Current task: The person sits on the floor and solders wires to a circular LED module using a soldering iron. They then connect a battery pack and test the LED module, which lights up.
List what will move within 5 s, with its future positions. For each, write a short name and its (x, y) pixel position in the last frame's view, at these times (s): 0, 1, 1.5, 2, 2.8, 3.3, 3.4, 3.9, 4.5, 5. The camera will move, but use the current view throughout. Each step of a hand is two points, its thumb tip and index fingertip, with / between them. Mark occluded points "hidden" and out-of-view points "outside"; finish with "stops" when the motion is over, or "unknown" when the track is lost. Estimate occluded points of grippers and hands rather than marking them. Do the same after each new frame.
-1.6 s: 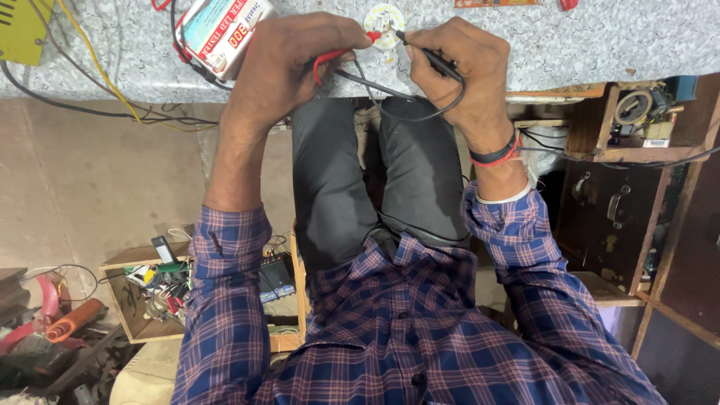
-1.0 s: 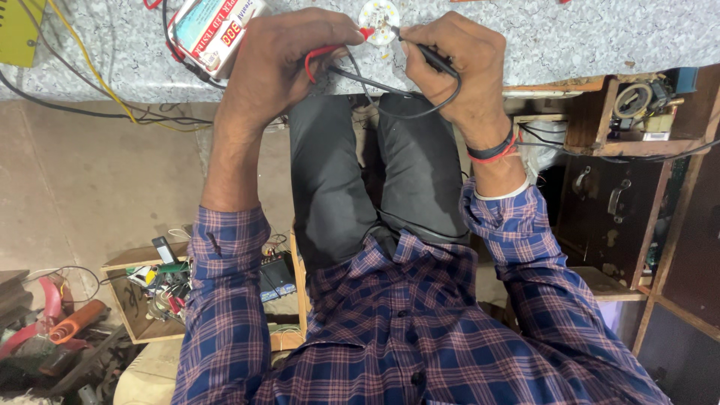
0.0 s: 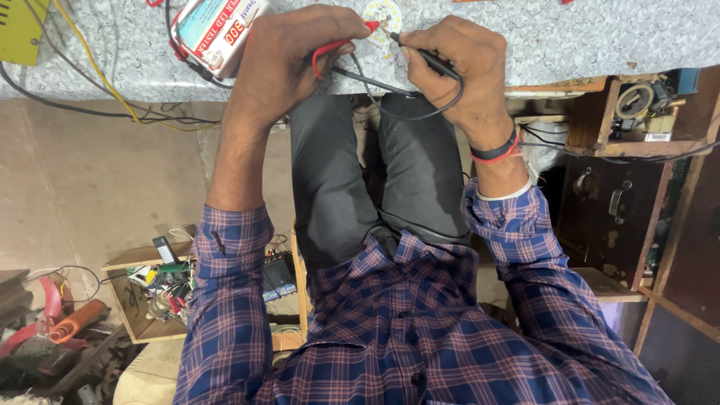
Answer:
right hand: (411, 54)/(408, 41) (413, 47)/(412, 34) (414, 45)/(411, 31) (414, 45)/(411, 33) (412, 50)/(410, 37) (411, 48)/(410, 37) (412, 46)/(409, 37) (421, 42)/(422, 34) (414, 46)/(415, 41) (412, 46)/(412, 40)

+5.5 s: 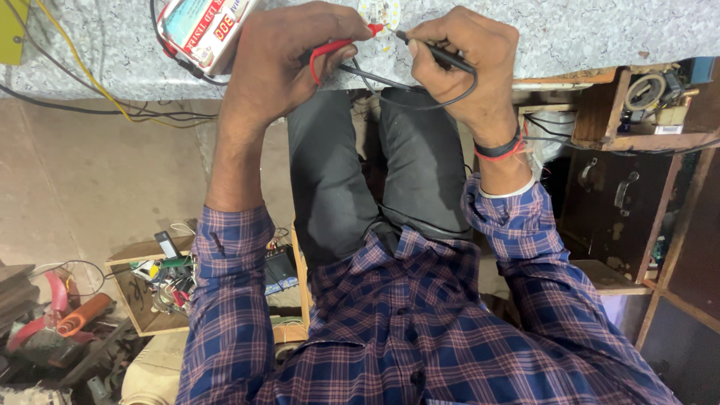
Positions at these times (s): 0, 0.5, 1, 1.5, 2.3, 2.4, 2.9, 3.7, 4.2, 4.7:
red test probe: (351, 38) (352, 32) (351, 23) (349, 20) (344, 26) (344, 26) (343, 25) (339, 27) (335, 22) (335, 23)
black test probe: (435, 52) (434, 47) (435, 45) (434, 42) (436, 41) (436, 40) (434, 39) (436, 36) (432, 40) (428, 39)
round white LED module: (379, 13) (379, 13) (379, 13) (379, 13) (379, 13) (379, 13) (379, 13) (378, 4) outside outside
left hand: (353, 53)/(355, 35) (356, 50)/(356, 30) (353, 35)/(358, 18) (354, 33)/(356, 15) (353, 43)/(351, 27) (354, 43)/(352, 27) (353, 41)/(352, 24) (342, 53)/(347, 27) (345, 34)/(343, 23) (342, 38)/(341, 21)
right hand: (418, 44)/(420, 39) (420, 41)/(421, 33) (420, 37)/(420, 28) (419, 32)/(420, 23) (419, 30)/(418, 24) (419, 30)/(418, 22) (419, 29)/(416, 19) (418, 30)/(416, 21) (416, 28)/(414, 23) (411, 31)/(411, 25)

